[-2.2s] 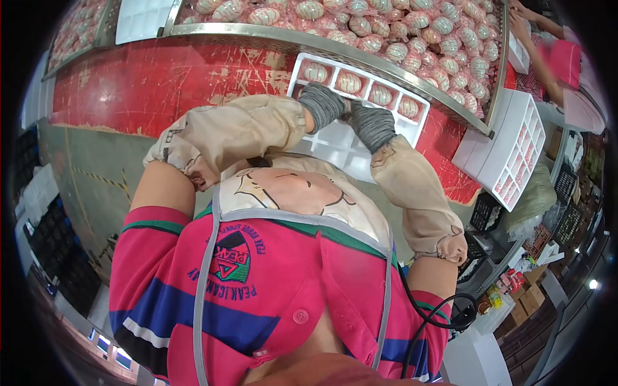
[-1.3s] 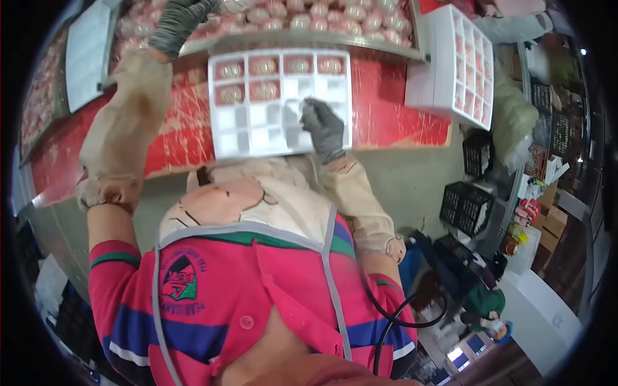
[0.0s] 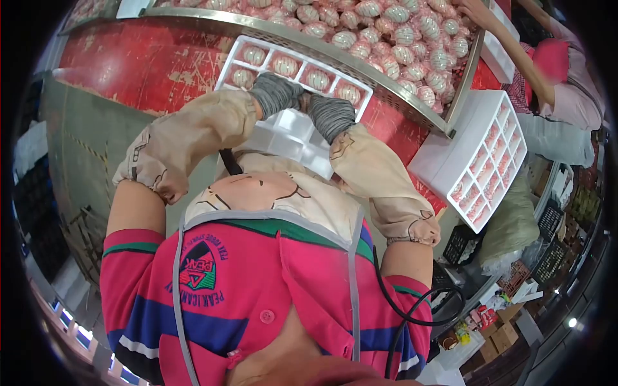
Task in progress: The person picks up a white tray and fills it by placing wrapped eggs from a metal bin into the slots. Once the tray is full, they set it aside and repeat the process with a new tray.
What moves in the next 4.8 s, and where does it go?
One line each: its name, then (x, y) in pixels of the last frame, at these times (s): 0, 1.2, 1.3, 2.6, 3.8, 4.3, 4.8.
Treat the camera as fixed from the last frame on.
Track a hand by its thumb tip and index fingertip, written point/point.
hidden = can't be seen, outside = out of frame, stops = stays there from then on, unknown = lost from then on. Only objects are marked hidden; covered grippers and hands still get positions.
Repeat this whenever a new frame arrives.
left hand: (297, 104)/(295, 96) (289, 118)/(291, 107) (294, 115)/(295, 103) (327, 118)/(325, 111) (308, 147)/(318, 120) (318, 145)/(317, 136) (317, 142)/(314, 133)
right hand: (312, 104)/(317, 104) (400, 71)/(420, 54) (407, 66)/(417, 63) (345, 123)/(346, 119) (325, 143)/(339, 132) (333, 154)/(345, 144) (336, 146)/(342, 142)

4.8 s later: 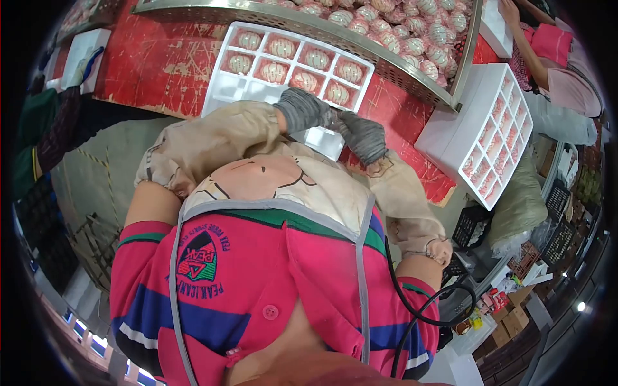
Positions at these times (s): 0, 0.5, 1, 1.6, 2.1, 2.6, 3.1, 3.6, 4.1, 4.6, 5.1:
plastic-wrapped egg: (330, 118) (334, 119) (340, 121) (338, 122) (337, 123) (340, 122) (341, 122) (339, 121) (337, 120) (344, 120) (306, 23)
left hand: (320, 120)/(317, 112) (320, 120)/(325, 113) (320, 114)/(324, 114) (337, 123)/(332, 121) (326, 115)/(325, 113) (325, 119)/(327, 118) (319, 123)/(320, 120) (317, 128)/(318, 124) (323, 121)/(330, 116) (329, 113)/(328, 108) (258, 16)/outside
right hand: (340, 124)/(346, 120) (357, 132)/(359, 126) (355, 137)/(356, 130) (340, 144)/(354, 128) (338, 144)/(353, 129) (337, 144)/(354, 129) (337, 145)/(351, 129) (339, 144)/(353, 129) (337, 148)/(352, 133) (333, 148)/(354, 128) (328, 153)/(342, 129)

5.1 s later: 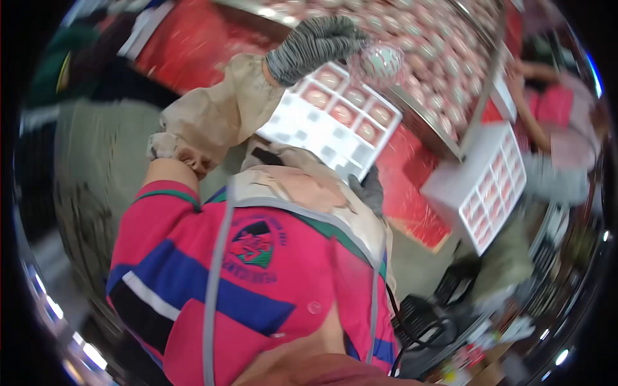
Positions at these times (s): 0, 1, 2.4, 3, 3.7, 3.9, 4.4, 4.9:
plastic-wrapped egg: hidden hidden (374, 97) (364, 147) (362, 151) (361, 150) (359, 149) (361, 144)
left hand: (349, 46)/(362, 37) (234, 133)/(230, 131) (370, 93)/(372, 84) (361, 143)/(365, 133) (352, 150)/(353, 141) (352, 149)/(349, 144) (378, 26)/(381, 15) (355, 126)/(363, 98)
right hand: (349, 179)/(364, 161) (351, 184)/(363, 177) (392, 156)/(393, 146) (371, 154)/(378, 150) (366, 161)/(373, 155) (367, 159)/(371, 155) (365, 153)/(368, 154) (369, 152)/(371, 147)

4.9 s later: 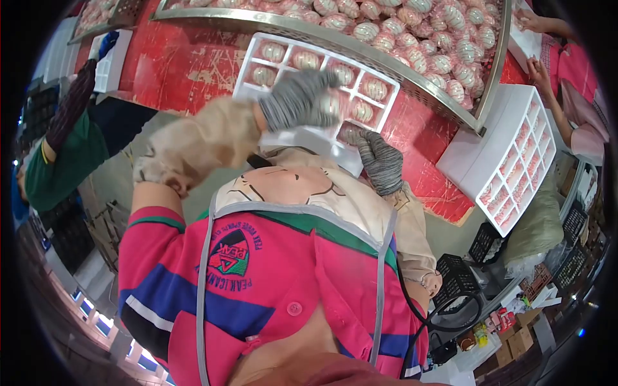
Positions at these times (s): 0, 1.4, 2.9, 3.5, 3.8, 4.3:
plastic-wrapped egg: (328, 104) (320, 120) hidden hidden hidden (317, 122)
left hand: (332, 120)/(337, 83) (336, 98)/(338, 93) (268, 116)/(271, 98) (276, 114)/(273, 105) (344, 4)/outside (314, 20)/(323, 6)
right hand: (360, 143)/(363, 136) (322, 126)/(328, 124) (298, 119)/(305, 111) (294, 115)/(302, 112) (296, 128)/(302, 119) (334, 88)/(335, 72)

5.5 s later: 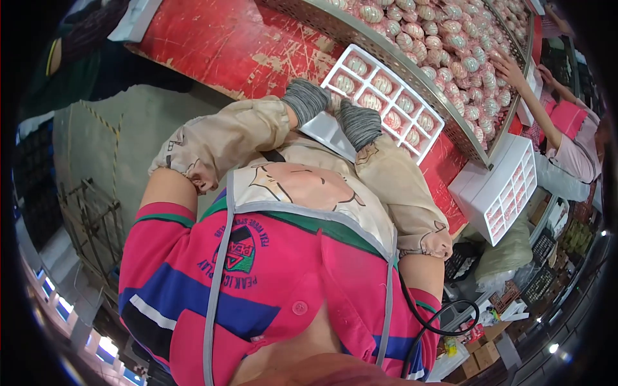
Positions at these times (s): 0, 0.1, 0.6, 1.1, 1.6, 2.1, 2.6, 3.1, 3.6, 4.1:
plastic-wrapped egg: (333, 102) (333, 102) (330, 103) (296, 86) stops
plastic-wrapped egg: hidden hidden hidden hidden (320, 133) (317, 126) (317, 124) (286, 109) stops
left hand: (321, 103)/(318, 98) (323, 104)/(319, 100) (334, 4)/outside unknown

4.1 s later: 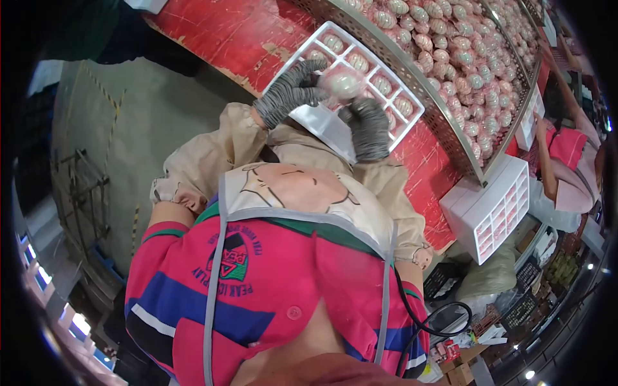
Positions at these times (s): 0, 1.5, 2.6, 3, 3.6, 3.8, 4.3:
plastic-wrapped egg: (343, 84) (315, 114) (316, 118) (317, 119) stops
left hand: (322, 91)/(327, 75) (304, 111)/(303, 103) (304, 119)/(304, 115) (315, 121)/(315, 118) (313, 124)/(316, 116) (315, 117)/(316, 115) (312, 114)/(322, 113)
right hand: (353, 106)/(356, 103) (343, 113)/(347, 107) (332, 144)/(338, 137) (335, 149)/(342, 138) (332, 150)/(339, 142) stops

